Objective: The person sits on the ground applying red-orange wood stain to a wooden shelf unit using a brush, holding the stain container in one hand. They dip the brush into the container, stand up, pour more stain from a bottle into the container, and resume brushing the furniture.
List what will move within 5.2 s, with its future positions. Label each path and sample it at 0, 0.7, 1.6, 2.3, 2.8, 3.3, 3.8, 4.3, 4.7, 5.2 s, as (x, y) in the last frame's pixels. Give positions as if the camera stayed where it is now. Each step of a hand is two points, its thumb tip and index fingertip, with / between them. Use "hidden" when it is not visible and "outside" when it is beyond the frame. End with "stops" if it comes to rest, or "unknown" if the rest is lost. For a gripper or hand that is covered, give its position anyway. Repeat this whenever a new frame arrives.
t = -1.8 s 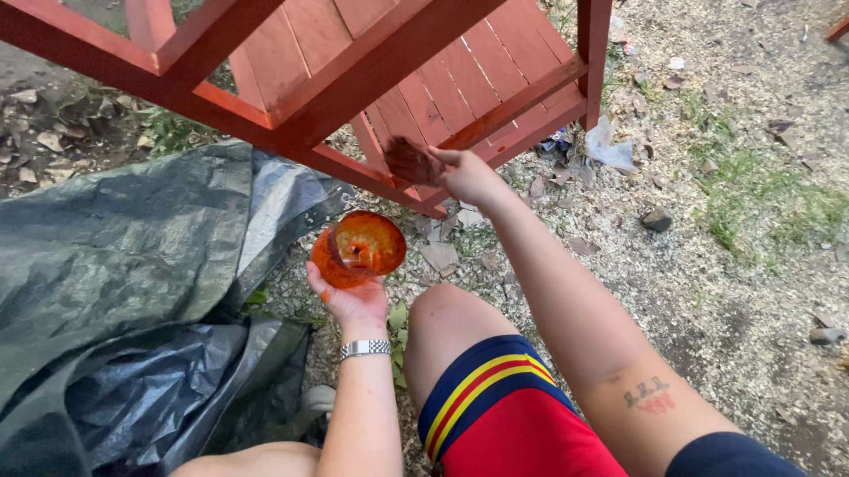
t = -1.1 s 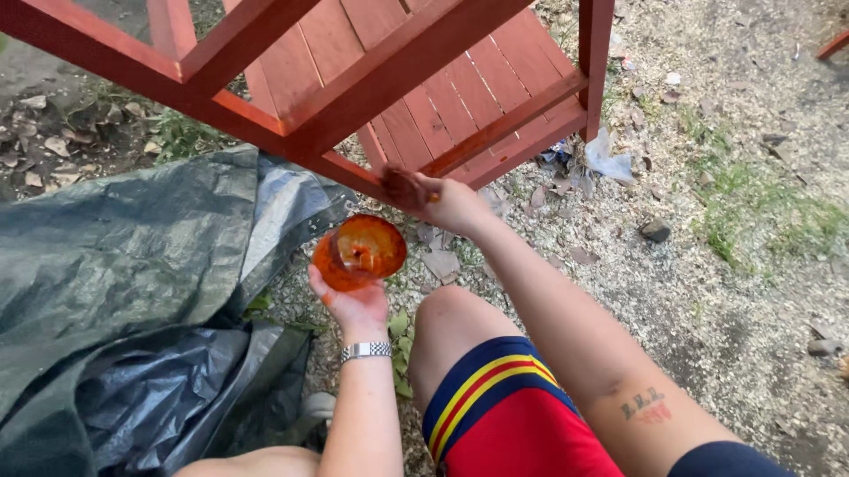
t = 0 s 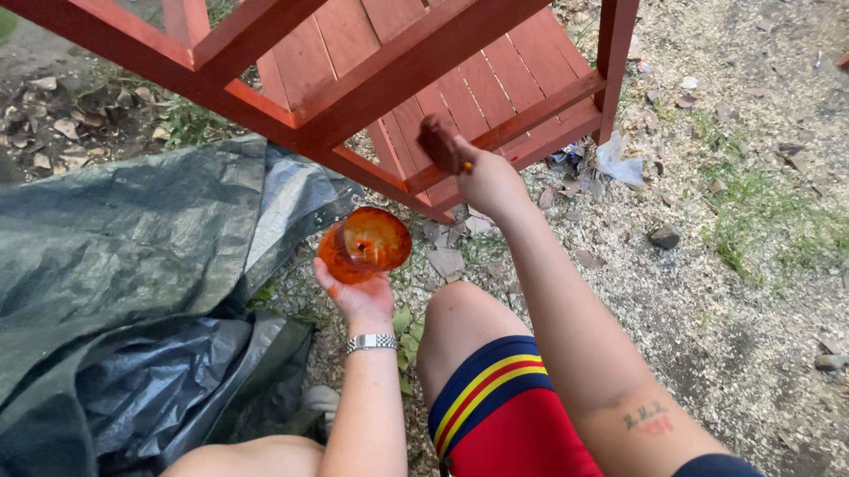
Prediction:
orange-stained cut plastic bottle container: (363, 245) (373, 243) (360, 254) (358, 253) (356, 251) (353, 259) (341, 264) (329, 266) (323, 255) (349, 246)
paintbrush with yellow and black handle: (447, 148) (495, 193) (430, 227) (424, 237) (437, 210) (428, 218) (431, 222) (419, 227) (376, 204) (414, 259)
left hand: (315, 263)/(334, 235) (322, 258)/(343, 229) (309, 269)/(329, 239) (308, 268)/(325, 237) (306, 268)/(323, 236) (304, 276)/(324, 245) (291, 286)/(306, 254) (281, 289)/(298, 253) (275, 282)/(289, 247) (301, 252)/(319, 229)
right hand: (453, 178)/(439, 141) (489, 217)/(505, 187) (440, 250)/(438, 217) (434, 256)/(434, 226) (454, 238)/(447, 212) (432, 232)/(432, 212) (436, 235)/(432, 219) (430, 250)/(428, 228) (396, 238)/(392, 203) (405, 272)/(410, 261)

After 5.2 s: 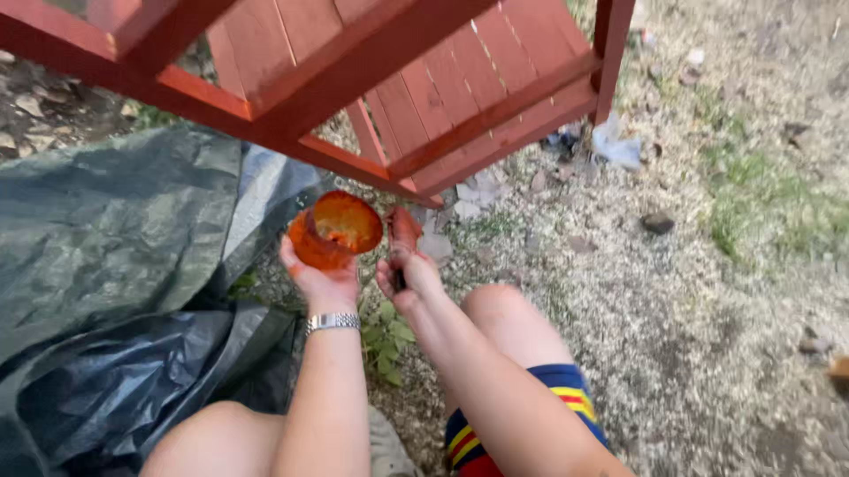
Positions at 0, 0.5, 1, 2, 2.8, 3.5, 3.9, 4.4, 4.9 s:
orange-stained cut plastic bottle container: (334, 231) (341, 232) (351, 223) (376, 223) (378, 220) (364, 211) (354, 212) (344, 216) (354, 217)
paintbrush with yellow and black handle: (402, 242) (411, 218) (405, 227) (437, 228) (448, 228) (432, 191) (427, 187) (433, 182) (441, 169)
left hand: (283, 237)/(302, 213) (289, 224)/(315, 212) (304, 206)/(333, 198) (331, 198)/(359, 197) (334, 196)/(359, 194) (317, 191)/(348, 184) (307, 192)/(337, 184) (293, 195)/(325, 187) (305, 195)/(336, 183)
right hand: (393, 256)/(398, 245) (408, 222)/(416, 204) (403, 242)/(407, 231) (424, 246)/(428, 237) (441, 248)/(446, 233) (465, 224)/(445, 199) (465, 200)/(437, 184) (464, 192)/(438, 183) (456, 182)/(452, 186)

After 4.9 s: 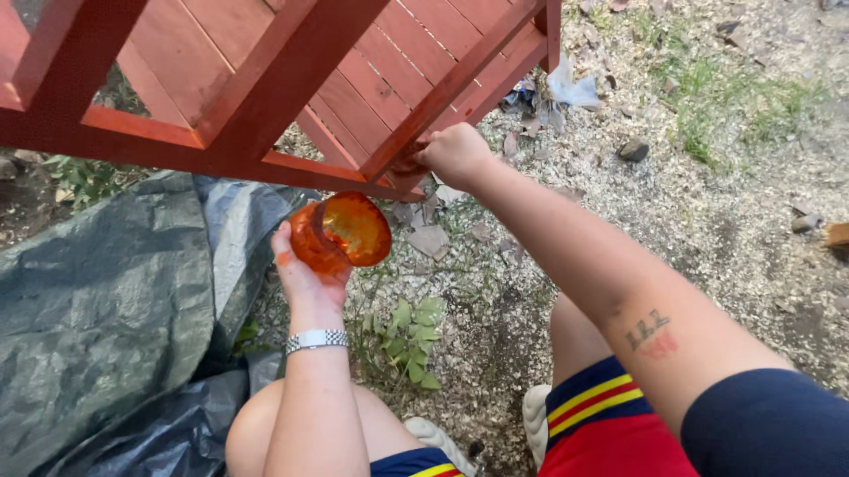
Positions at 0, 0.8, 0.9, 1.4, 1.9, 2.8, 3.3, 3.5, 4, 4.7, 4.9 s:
orange-stained cut plastic bottle container: (340, 232) (355, 228) (361, 226) (376, 227) (396, 217) (403, 181) (415, 181) (414, 174) (430, 179) (447, 176) (452, 178)
paintbrush with yellow and black handle: (410, 160) (417, 163) (409, 180) (469, 126) (494, 101) (513, 146) (525, 175) (500, 192) (495, 251) stops
left hand: (282, 224)/(311, 203) (300, 218)/(318, 207) (306, 215)/(327, 204) (322, 209)/(347, 200) (347, 201)/(371, 191) (355, 165)/(384, 149) (367, 146)/(401, 136) (364, 150)/(399, 137) (393, 164)/(413, 140) (420, 169)/(429, 137) (426, 178)/(435, 137)
right hand: (429, 169)/(426, 174) (444, 183)/(437, 183) (434, 192)/(429, 188) (480, 151)/(481, 143) (512, 136)/(511, 133) (445, 229)/(443, 224) (531, 207)/(548, 174) (519, 214)/(522, 202) (522, 260)/(515, 267) (516, 263)/(513, 275) (513, 264)/(510, 274)

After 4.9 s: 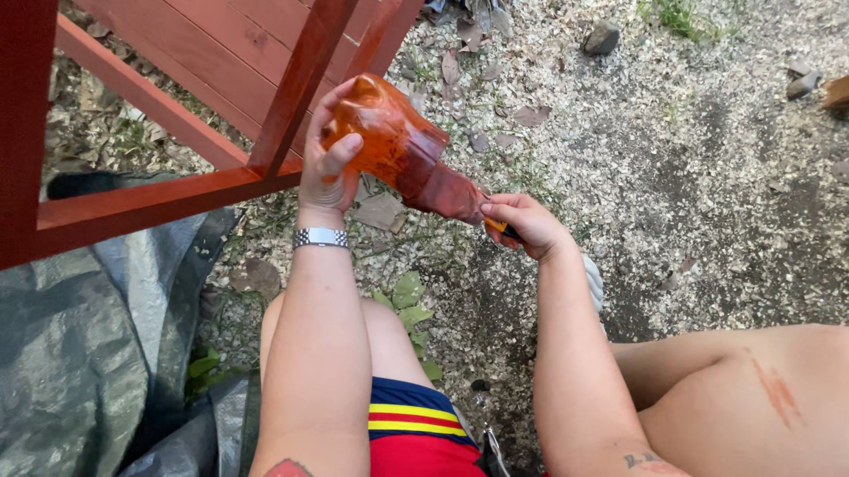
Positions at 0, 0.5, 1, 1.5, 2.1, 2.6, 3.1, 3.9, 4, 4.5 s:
orange-stained cut plastic bottle container: (387, 133) (377, 131) (360, 119) (367, 164) (296, 166) (244, 132) (248, 136) (266, 145) (267, 146) (264, 139)
paintbrush with yellow and black handle: (459, 199) (451, 197) (461, 190) (383, 100) (372, 101) (355, 126) (399, 101) (384, 139) (417, 99) (355, 169)
left hand: (354, 143)/(354, 83) (345, 147)/(344, 80) (295, 117)/(329, 80) (312, 206)/(334, 172) (213, 205)/(250, 140) (151, 175)/(196, 107) (156, 176)/(195, 110) (174, 157)/(230, 112) (176, 159)/(227, 118) (175, 153)/(235, 107)
right hand: (485, 207)/(484, 219) (479, 207)/(474, 216) (496, 204)/(493, 210) (435, 147)/(404, 119) (401, 143)/(399, 132) (379, 159)/(380, 146) (419, 149)/(410, 114) (399, 157)/(396, 138) (432, 123)/(433, 100) (367, 205)/(367, 174)

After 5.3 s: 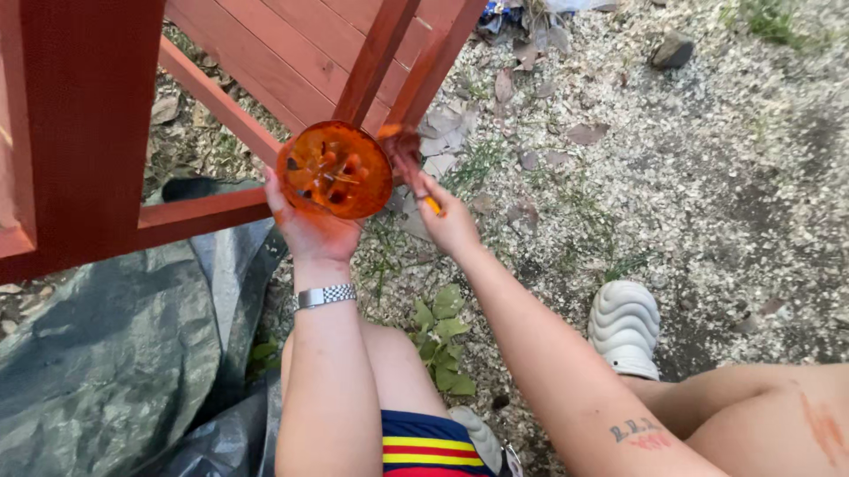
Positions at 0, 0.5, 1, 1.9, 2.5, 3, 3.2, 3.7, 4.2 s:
orange-stained cut plastic bottle container: (333, 171) (374, 161) (373, 162) (330, 174) (312, 181) (323, 181) (328, 179) (356, 166) (363, 153)
paintbrush with yellow and black handle: (411, 168) (505, 68) (442, 208) (414, 216) (402, 206) (497, 72) (411, 178) (469, 110) (464, 200)
left hand: (265, 174)/(293, 139) (309, 152)/(353, 120) (307, 154)/(352, 123) (260, 176)/(303, 137) (242, 183)/(290, 137) (250, 183)/(293, 138) (255, 181)/(296, 139) (286, 169)/(323, 122) (326, 166)/(304, 111)
right hand: (417, 201)/(420, 172) (500, 104)/(504, 74) (431, 211)/(425, 189) (424, 230)/(426, 213) (404, 228)/(401, 204) (497, 106)/(496, 105) (416, 200)/(412, 190) (500, 142)/(487, 131) (500, 205)/(488, 208)

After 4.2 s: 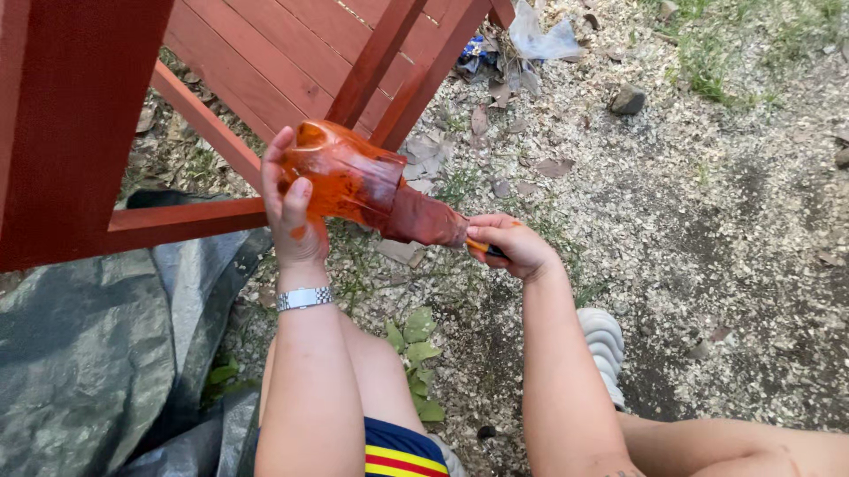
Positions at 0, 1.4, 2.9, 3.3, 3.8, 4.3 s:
orange-stained cut plastic bottle container: (342, 174) (353, 184) (373, 189) (376, 181) (343, 175) (328, 200)
paintbrush with yellow and black handle: (439, 225) (436, 225) (393, 206) (387, 197) (509, 157) (406, 240)
left hand: (305, 184)/(286, 130) (349, 201)/(293, 137) (331, 160)/(358, 147) (328, 154)/(354, 142) (297, 169)/(305, 153) (260, 206)/(291, 174)
right hand: (473, 231)/(461, 234) (452, 226)/(440, 229) (437, 211)/(418, 220) (426, 209)/(408, 211) (529, 188)/(525, 163) (402, 246)/(406, 217)

